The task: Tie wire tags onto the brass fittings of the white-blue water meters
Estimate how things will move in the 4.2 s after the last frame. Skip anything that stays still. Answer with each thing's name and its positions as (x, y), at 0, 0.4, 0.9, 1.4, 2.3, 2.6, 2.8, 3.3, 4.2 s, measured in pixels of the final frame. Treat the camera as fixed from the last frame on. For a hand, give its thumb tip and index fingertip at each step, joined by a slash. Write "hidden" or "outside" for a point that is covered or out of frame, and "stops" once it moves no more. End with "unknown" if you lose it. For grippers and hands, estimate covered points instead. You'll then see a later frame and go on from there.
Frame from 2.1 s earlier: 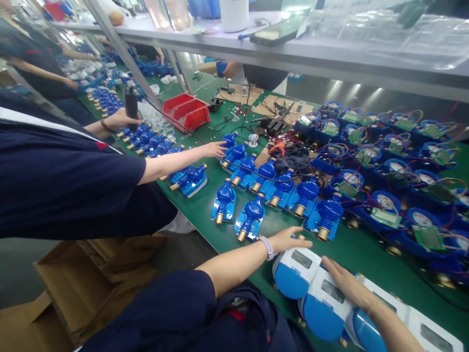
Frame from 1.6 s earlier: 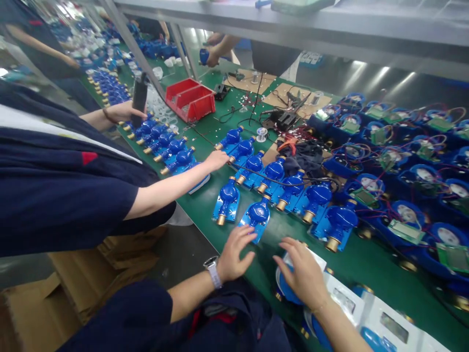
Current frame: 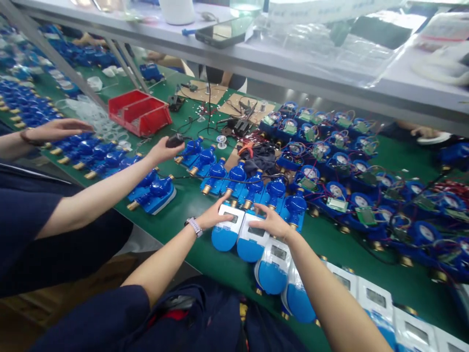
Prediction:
white-blue water meter: (227, 229) (222, 243) (221, 243) (222, 248) stops
white-blue water meter: (253, 238) (249, 241) (247, 249) (247, 253) stops
white-blue water meter: (275, 195) (275, 195) (275, 195) (275, 195) (280, 220) (275, 212) (282, 213) (284, 212) (287, 214)
white-blue water meter: (295, 209) (295, 209) (295, 209) (293, 211) (307, 234) (301, 222) (303, 227) (307, 228) (311, 227)
white-blue water meter: (234, 182) (234, 182) (234, 182) (234, 182) (234, 182) (234, 182) (234, 182) (234, 182) (235, 193)
white-blue water meter: (254, 189) (254, 189) (254, 189) (254, 189) (254, 189) (254, 189) (254, 189) (254, 189) (258, 205)
left hand: (232, 218)/(228, 196) (226, 224)/(222, 214) (224, 223)/(221, 215) (264, 217)/(278, 208) (296, 196)/(292, 195) (296, 181)/(295, 185) (297, 200)/(293, 186) (294, 202)/(292, 194) (241, 181)/(246, 176)
right hand: (251, 222)/(254, 205) (250, 219)/(252, 209) (248, 235)/(250, 228) (290, 233)/(285, 223) (319, 204)/(312, 209) (319, 205)/(311, 206) (314, 214)/(313, 211) (318, 216)/(319, 213) (266, 187)/(264, 183)

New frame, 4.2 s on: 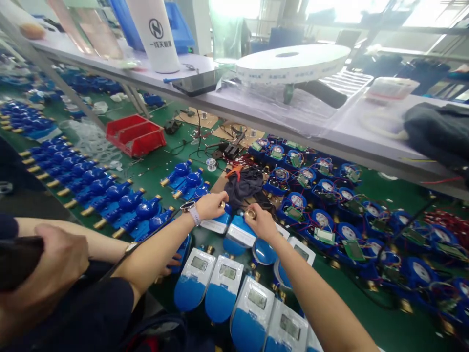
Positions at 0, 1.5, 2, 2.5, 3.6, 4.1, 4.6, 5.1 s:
left hand: (220, 209)/(227, 203) (257, 282)/(262, 264) unknown
right hand: (246, 217)/(245, 211) (276, 306)/(271, 288) unknown

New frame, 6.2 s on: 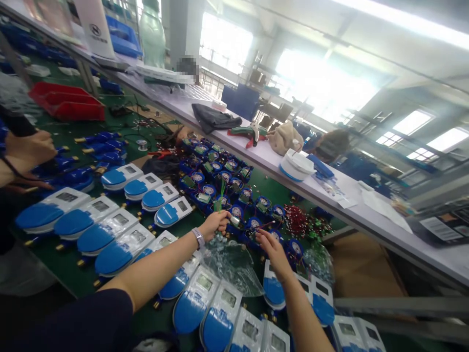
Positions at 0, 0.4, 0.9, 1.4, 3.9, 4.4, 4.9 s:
bunch of green wire tags: (225, 212) (234, 215) (243, 217) (215, 211) (235, 225) (234, 315) outside
left hand: (230, 213)/(231, 218) (239, 196)/(242, 199) (248, 194)/(250, 196) (213, 203)/(214, 200) (242, 202)/(243, 218) (234, 253)/(238, 264) outside
right hand: (261, 236)/(257, 230) (238, 242)/(231, 237) (230, 229)/(231, 224) (272, 234)/(269, 239) (243, 222)/(241, 225) unknown

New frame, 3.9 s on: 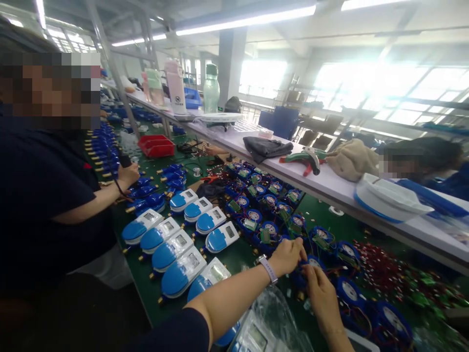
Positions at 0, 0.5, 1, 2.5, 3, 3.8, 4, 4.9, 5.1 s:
bunch of green wire tags: (295, 269) outside hidden hidden hidden outside outside outside outside
left hand: (303, 239)/(305, 260) (303, 313)/(313, 335) outside unknown

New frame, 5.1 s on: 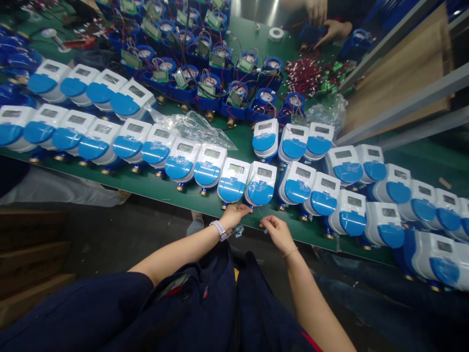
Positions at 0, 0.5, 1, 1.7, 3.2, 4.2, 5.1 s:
bunch of green wire tags: (237, 225) (232, 243) (236, 243) (238, 243) (236, 238) hidden (238, 235)
single green wire tag: (265, 229) (252, 237) (253, 237) (252, 237) (251, 232) (251, 229) (250, 227)
left hand: (252, 209)/(249, 212) (252, 226)/(248, 227) (254, 225)/(250, 227) (255, 224)/(252, 227) (250, 217)/(246, 221) unknown
right hand: (261, 219)/(261, 223) (254, 238)/(250, 230) (247, 239)/(251, 238) (247, 239)/(249, 239) (252, 232)/(252, 231) (254, 229)/(253, 228) (252, 228)/(253, 227)

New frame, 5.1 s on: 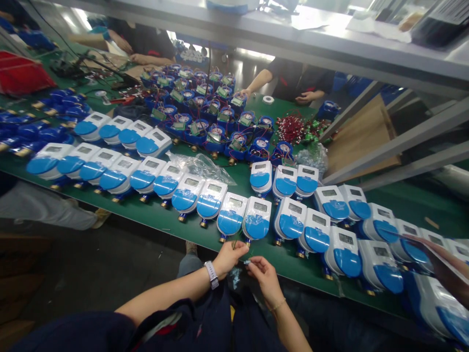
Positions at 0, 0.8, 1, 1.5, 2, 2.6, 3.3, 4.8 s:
single green wire tag: (247, 262) (247, 260) (247, 260) (248, 261) (247, 261) (248, 262) (249, 259) (249, 247)
left hand: (249, 246)/(246, 250) (251, 247)/(247, 249) (251, 248)/(247, 250) (247, 244)/(245, 247) (249, 248)/(245, 252) (252, 253)/(246, 259) (250, 258)/(243, 266) (252, 250)/(244, 254)
right hand: (249, 263)/(250, 262) (249, 262)/(250, 259) (249, 261)/(249, 259) (250, 261)/(250, 259) (249, 263)/(250, 260) (250, 263)/(250, 260) (250, 252)/(251, 268) (251, 245)/(252, 257)

